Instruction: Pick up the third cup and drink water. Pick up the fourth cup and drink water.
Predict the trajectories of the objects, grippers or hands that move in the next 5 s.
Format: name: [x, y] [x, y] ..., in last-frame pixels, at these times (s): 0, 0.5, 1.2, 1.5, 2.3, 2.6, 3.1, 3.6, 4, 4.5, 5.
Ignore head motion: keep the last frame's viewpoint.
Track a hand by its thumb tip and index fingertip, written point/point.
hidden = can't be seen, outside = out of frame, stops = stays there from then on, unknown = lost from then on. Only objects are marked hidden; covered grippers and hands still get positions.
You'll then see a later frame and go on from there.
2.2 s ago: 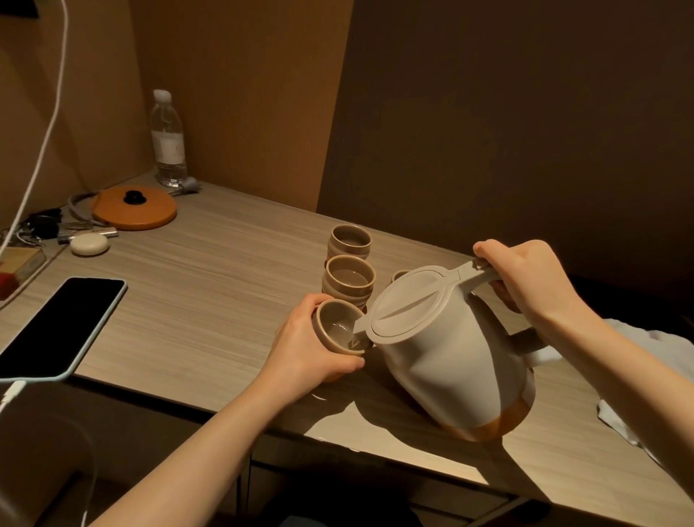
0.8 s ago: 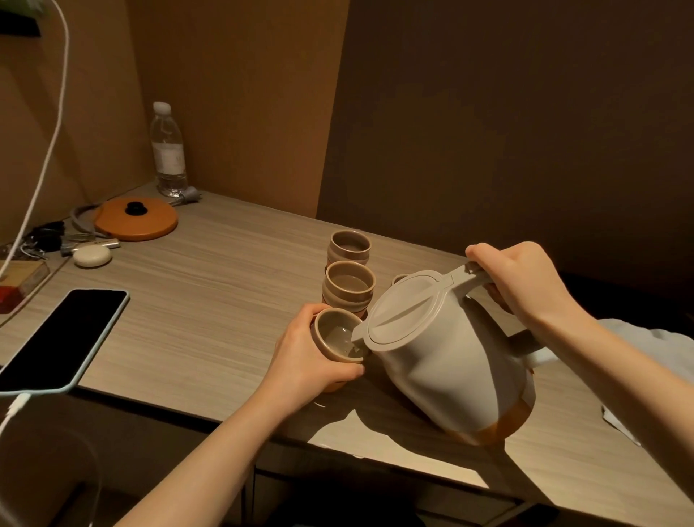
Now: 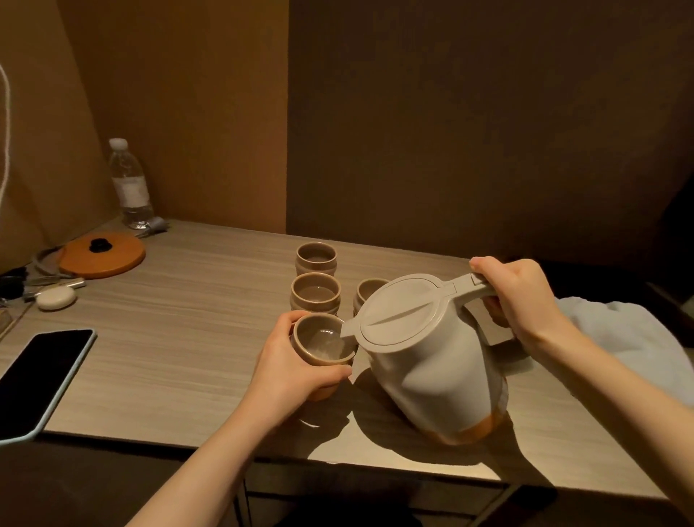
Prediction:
white kettle with orange base: [433, 360] [463, 369] [476, 354] [473, 348] [470, 344] [469, 344] [468, 344] [466, 343] [470, 355] [464, 375] [456, 373]
beige ceramic cup with orange base: [322, 348] [347, 336] [389, 246] [380, 256] [370, 265] stops
beige ceramic cup with orange base: [316, 259] [316, 259] [316, 259] [316, 259] [316, 259] [316, 259] [324, 262] [328, 232] [336, 240] [345, 321] [344, 359]
left hand: [352, 375]/[320, 315] [375, 355]/[343, 299] [412, 245]/[376, 216] [399, 259]/[365, 237] [375, 235]/[355, 218] [335, 253]/[305, 234] [338, 266]/[307, 253] [346, 234]/[309, 207] [357, 244]/[321, 204] [369, 330]/[336, 274] [370, 378]/[338, 315]
right hand: [471, 259]/[487, 301] [536, 289]/[542, 325] [560, 295]/[552, 322] [556, 290]/[547, 315] [549, 288]/[549, 314] [549, 288]/[546, 314] [548, 288]/[547, 314] [544, 284]/[544, 317] [552, 292]/[545, 331] [548, 301]/[542, 343] [531, 294]/[530, 332]

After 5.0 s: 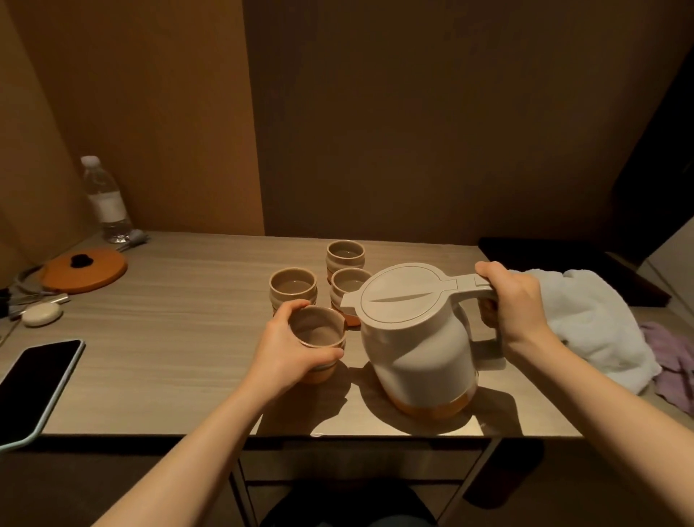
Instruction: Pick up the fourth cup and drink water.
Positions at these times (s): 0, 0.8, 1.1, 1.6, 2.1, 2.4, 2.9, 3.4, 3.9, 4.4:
white kettle with orange base: [418, 341] [403, 333] [398, 332] [388, 330] [383, 330] [381, 330] [374, 331] [371, 331] stops
beige ceramic cup with orange base: [317, 340] [291, 304] [285, 305] [267, 315] [259, 318] [256, 320] [249, 326] [243, 330] [236, 334] [236, 334]
left hand: [343, 356]/[311, 302] [331, 337]/[305, 277] [327, 338]/[304, 278] [316, 346]/[292, 284] [313, 349]/[288, 286] [311, 350]/[287, 288] [306, 356]/[283, 294] [305, 360]/[280, 300] [302, 364]/[278, 306] [300, 364]/[276, 308]
right hand: [476, 264]/[477, 297] [440, 246]/[445, 280] [428, 242]/[438, 277] [410, 238]/[423, 273] [397, 236]/[410, 270] [390, 234]/[402, 269] [374, 235]/[388, 270] [364, 234]/[381, 269] [355, 233]/[363, 268] [352, 234]/[362, 267]

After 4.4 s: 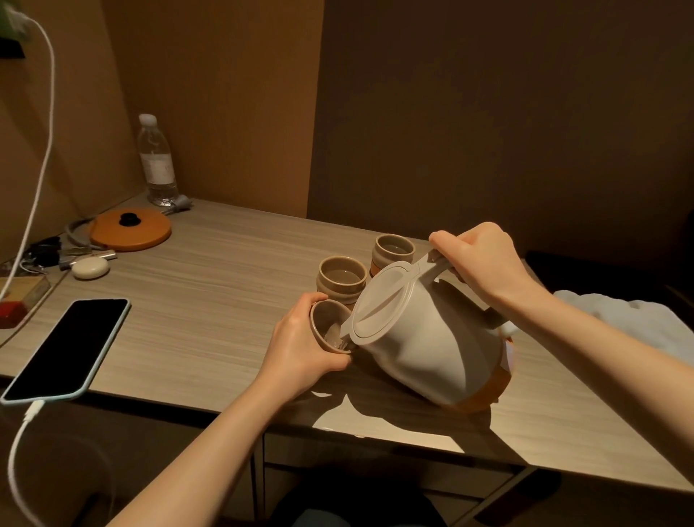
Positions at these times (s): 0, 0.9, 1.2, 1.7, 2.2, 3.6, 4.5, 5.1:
white kettle with orange base: [433, 337] [430, 337] [430, 338] [441, 335] [454, 332] [479, 333] [507, 313] [521, 302]
beige ceramic cup with orange base: [330, 327] [328, 328] [330, 329] [340, 329] [348, 328] [374, 331] [416, 292] [420, 246]
left hand: [352, 360]/[332, 298] [351, 361]/[331, 299] [354, 361]/[333, 299] [364, 361]/[341, 298] [375, 361]/[350, 298] [396, 363]/[368, 303] [421, 301]/[382, 247] [421, 249]/[379, 208]
right hand: [432, 232]/[434, 269] [427, 236]/[432, 273] [426, 236]/[444, 276] [431, 232]/[452, 268] [438, 222]/[467, 261] [464, 223]/[493, 259] [588, 215]/[587, 250] [631, 224]/[619, 261]

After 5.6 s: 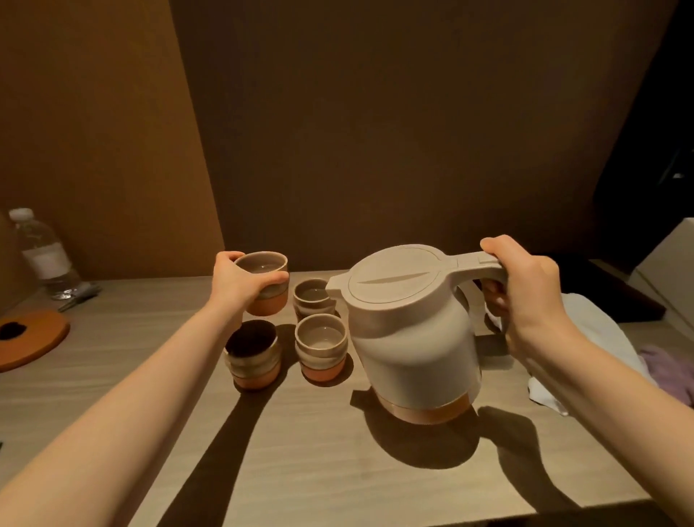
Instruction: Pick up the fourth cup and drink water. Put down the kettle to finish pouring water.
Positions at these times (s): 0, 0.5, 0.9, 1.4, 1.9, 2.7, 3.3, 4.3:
white kettle with orange base: [412, 335] [392, 328] [388, 333] [398, 333] [416, 324] [386, 319] [392, 319] [381, 305]
beige ceramic cup with orange base: [264, 283] [264, 291] [266, 300] stops
left hand: [286, 271]/[242, 252] [278, 288]/[245, 265] [278, 303]/[253, 268] [287, 298]/[256, 268] [337, 250]/[333, 247] [342, 262]/[350, 278] [370, 279]/[348, 276] [404, 284]/[359, 254]
right hand: [484, 238]/[479, 275] [452, 247]/[449, 279] [449, 254]/[447, 289] [462, 259]/[460, 292] [483, 259]/[471, 283] [447, 267]/[439, 285] [466, 280]/[457, 284] [413, 281]/[430, 252]

